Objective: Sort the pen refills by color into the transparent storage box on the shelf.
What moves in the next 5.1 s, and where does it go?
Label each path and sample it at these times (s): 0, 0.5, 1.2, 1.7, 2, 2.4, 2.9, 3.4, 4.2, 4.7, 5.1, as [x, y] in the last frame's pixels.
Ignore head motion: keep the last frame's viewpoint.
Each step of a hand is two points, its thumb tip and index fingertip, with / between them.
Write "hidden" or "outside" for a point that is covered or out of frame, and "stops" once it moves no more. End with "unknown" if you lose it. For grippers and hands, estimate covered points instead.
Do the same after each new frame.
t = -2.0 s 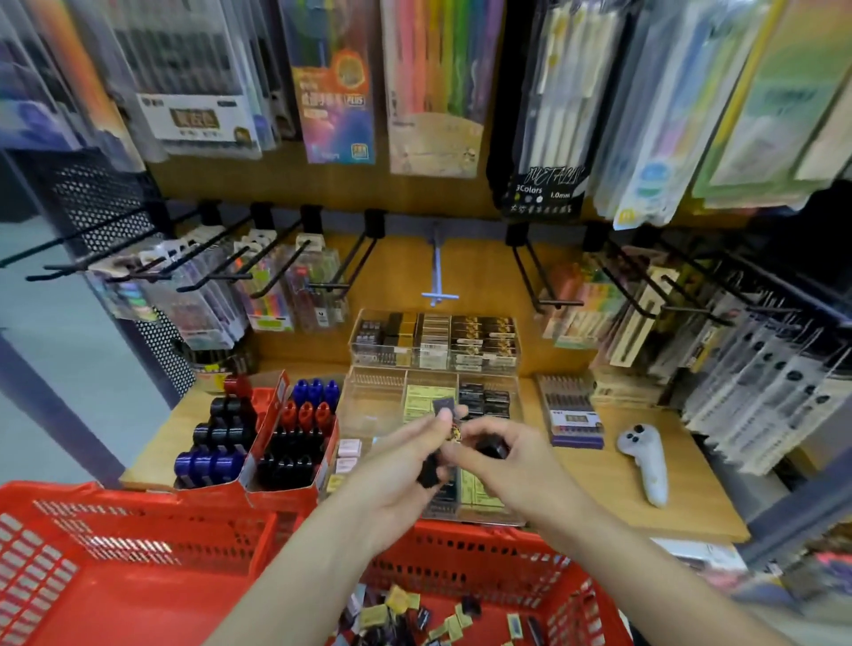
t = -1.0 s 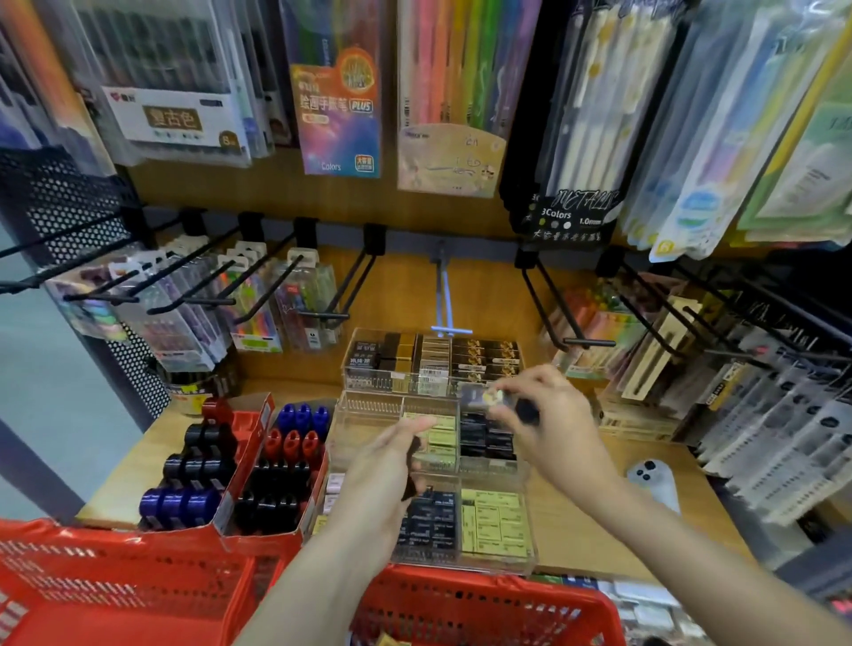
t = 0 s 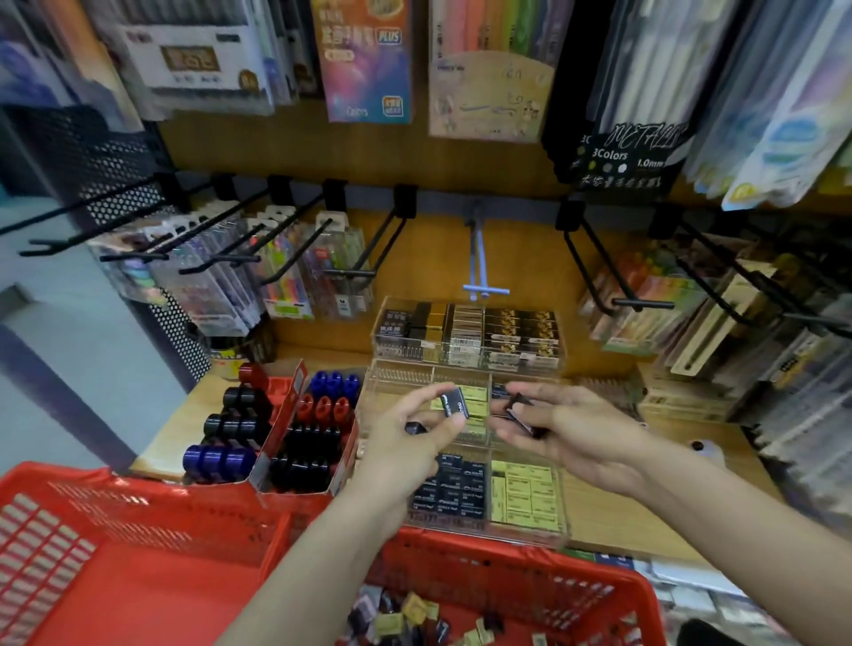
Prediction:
black refill box: [523, 416] [556, 415] [524, 401] [514, 402] [510, 398] hidden hidden hidden hidden hidden hidden
small black refill box: [454, 402] [434, 419] [468, 423] [465, 426] [464, 421] [498, 432] [501, 462] [457, 465] hidden hidden hidden
black refill box: [415, 428] [404, 437] [443, 438] [439, 438] [425, 437] [440, 469] [408, 444] hidden hidden hidden [491, 439]
left hand: [466, 407]/[458, 373] [433, 428]/[437, 390] [468, 426]/[471, 396] [467, 427]/[469, 399] [467, 424]/[458, 415] [451, 461]/[459, 409] [403, 453]/[403, 423] [449, 461]/[443, 469] [451, 487]/[450, 474] [426, 472]/[448, 450] [495, 423]/[488, 413]
right hand: [507, 413]/[500, 392] [549, 416]/[558, 407] [515, 408]/[521, 384] [513, 404]/[515, 388] [502, 403]/[503, 382] [497, 436]/[493, 421] [498, 470]/[502, 456] [459, 476]/[451, 461] [484, 471]/[489, 470] [476, 478]/[474, 454] [501, 429]/[497, 429]

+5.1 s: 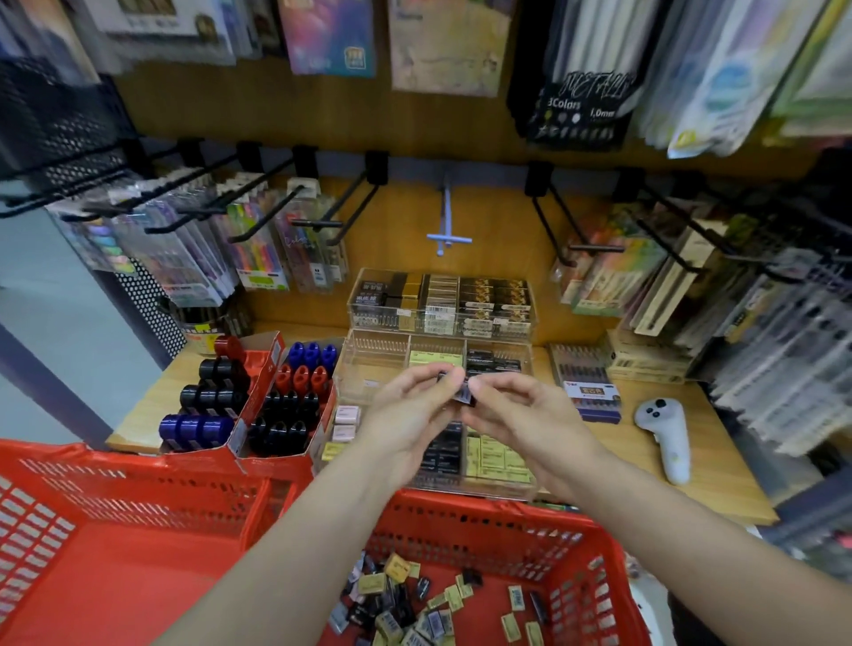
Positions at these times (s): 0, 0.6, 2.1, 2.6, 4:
black refill box: [461, 390] [531, 364] hidden hidden hidden
left hand: [464, 374]/[459, 367] [481, 389]/[483, 353] [453, 451]/[466, 414] outside [371, 642]/[372, 637]
right hand: [470, 379]/[467, 382] [527, 370]/[530, 359] [496, 373]/[488, 368] outside/[509, 641] outside

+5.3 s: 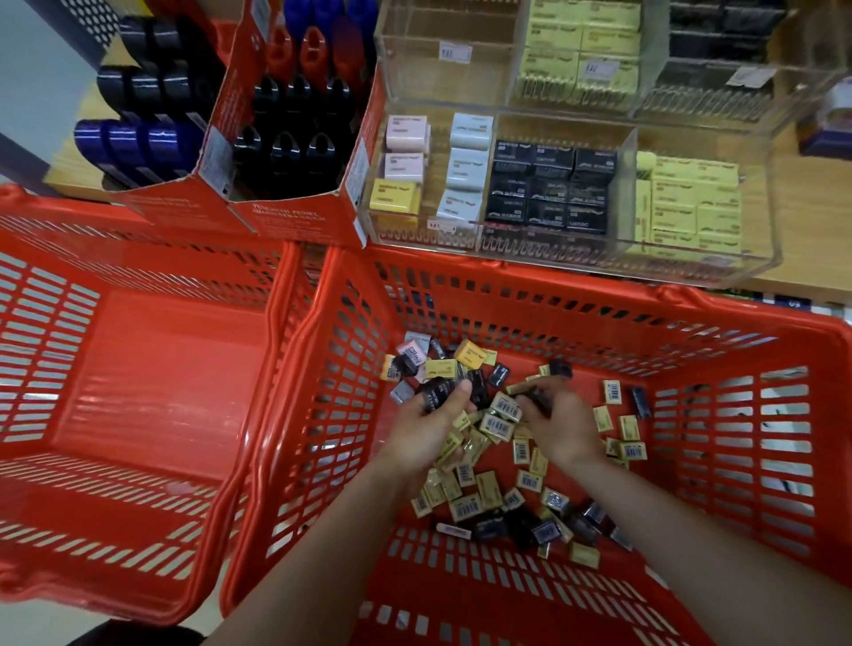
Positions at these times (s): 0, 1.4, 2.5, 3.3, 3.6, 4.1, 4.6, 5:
black refill box: [437, 393] hidden outside outside hidden hidden hidden hidden
small black refill box: [538, 398] hidden outside outside outside outside [670, 41] [556, 166]
small yellow refill box: hidden hidden outside [735, 30] [731, 52] [605, 78] [526, 95] [481, 104]
yellow refill box: hidden hidden [656, 108] [619, 146] [658, 155] [622, 176] [535, 184] [455, 162]

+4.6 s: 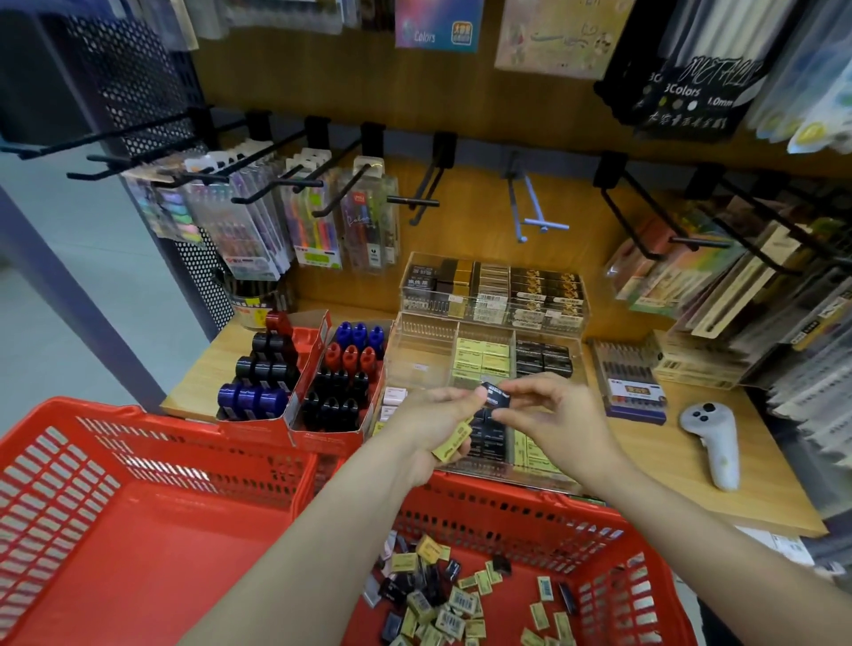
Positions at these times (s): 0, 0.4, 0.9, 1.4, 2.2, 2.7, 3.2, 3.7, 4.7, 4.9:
small black refill box: [494, 396] [472, 419] hidden hidden hidden hidden hidden hidden hidden hidden
small yellow refill box: [446, 407] [430, 404] [439, 398] [533, 428] [585, 435] [525, 432] hidden hidden hidden hidden
small yellow refill box: hidden hidden hidden hidden hidden hidden [496, 409] [558, 412] [540, 435] [533, 432]
yellow refill box: [451, 441] [418, 427] [423, 428] [500, 456] [480, 441] [472, 438] [484, 445] [526, 458] [475, 433] [468, 436]
black refill box: hidden hidden hidden hidden hidden hidden [490, 420] [480, 422] [459, 425] [453, 428]
left hand: [488, 387]/[480, 398] [431, 400]/[447, 393] [431, 402]/[438, 375] [531, 418]/[532, 399] [488, 412]/[497, 406] [481, 410]/[493, 401] [489, 414]/[499, 397] [549, 416]/[562, 387] [488, 431]/[498, 386] [483, 434]/[493, 390]
right hand: [491, 414]/[495, 386] [460, 420]/[466, 401] [460, 412]/[452, 394] [533, 441]/[531, 416] [573, 438]/[572, 419] [513, 443]/[530, 432] [528, 435]/[528, 418] [559, 401]/[555, 383] [523, 444]/[523, 417] [522, 438]/[518, 410]

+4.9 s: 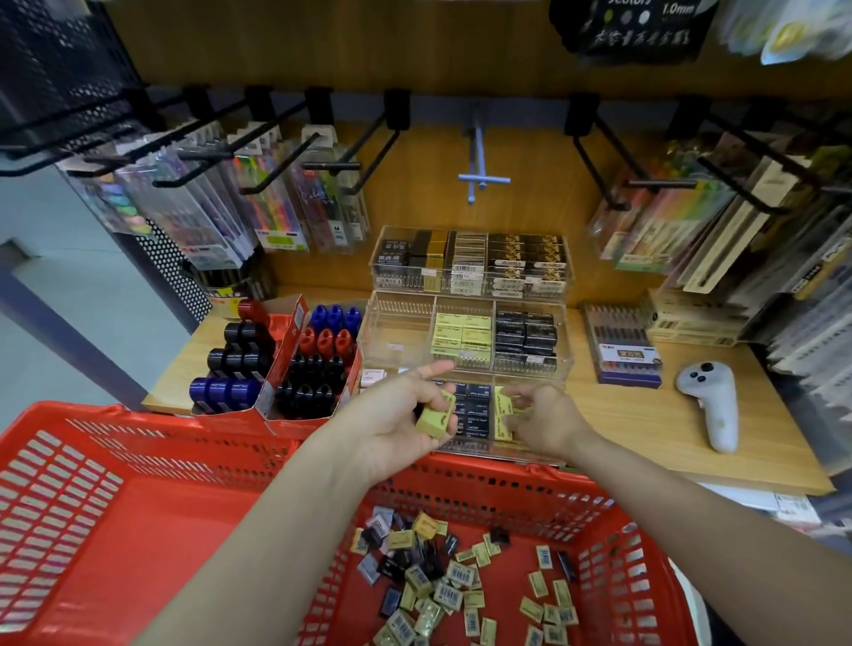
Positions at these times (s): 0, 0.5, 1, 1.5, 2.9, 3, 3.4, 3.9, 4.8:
yellow refill box: [435, 417] [462, 403] [528, 391] [560, 352] [453, 316] stops
black refill box: [419, 410] [441, 405] [486, 386] [445, 353] [540, 314] [546, 331] [532, 337] hidden hidden
left hand: [450, 414]/[461, 367] [466, 392]/[479, 354] [486, 372]/[497, 350] [445, 355]/[437, 336] [488, 324]/[479, 299] [488, 351]/[487, 321] [498, 369]/[497, 330] [479, 455]/[490, 449] [383, 573]/[393, 559]
right hand: [504, 413]/[501, 384] [539, 408]/[518, 387] [524, 392]/[521, 369] [539, 357]/[559, 340] [549, 325]/[551, 300] [560, 335]/[557, 312] [524, 341]/[519, 331] [520, 456]/[520, 454] [443, 602]/[441, 555]

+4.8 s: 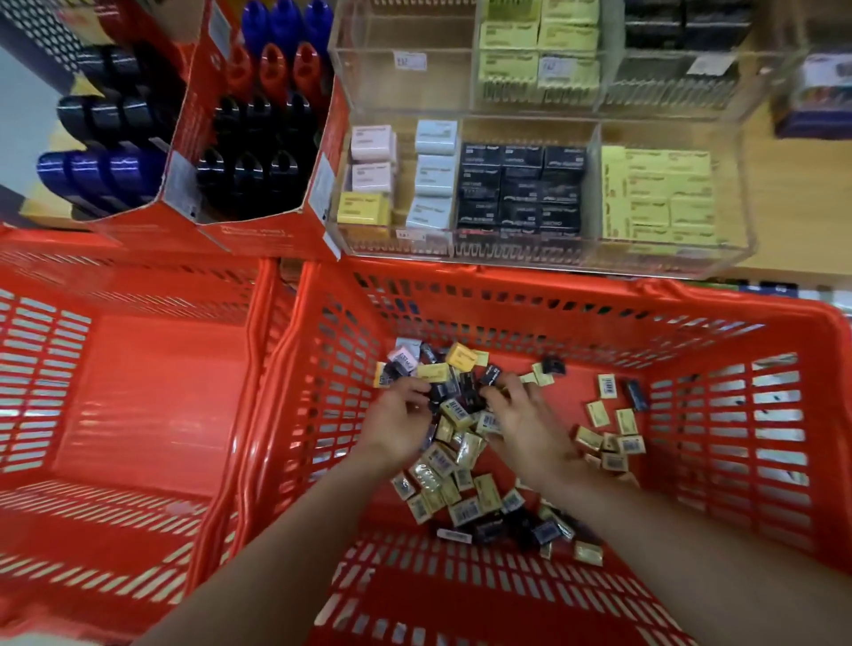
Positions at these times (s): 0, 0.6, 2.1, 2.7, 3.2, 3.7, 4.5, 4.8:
yellow refill box: hidden hidden hidden hidden hidden hidden outside [540, 37]
small black refill box: hidden hidden hidden hidden outside hidden outside [699, 113]
black refill box: hidden hidden hidden hidden hidden hidden outside [484, 115]
small yellow refill box: hidden hidden [700, 214] [739, 89] [717, 225] outside outside [386, 74]
left hand: [416, 409]/[426, 393] [409, 389]/[409, 398] unknown
right hand: [487, 434]/[483, 387] [462, 399]/[470, 358] unknown

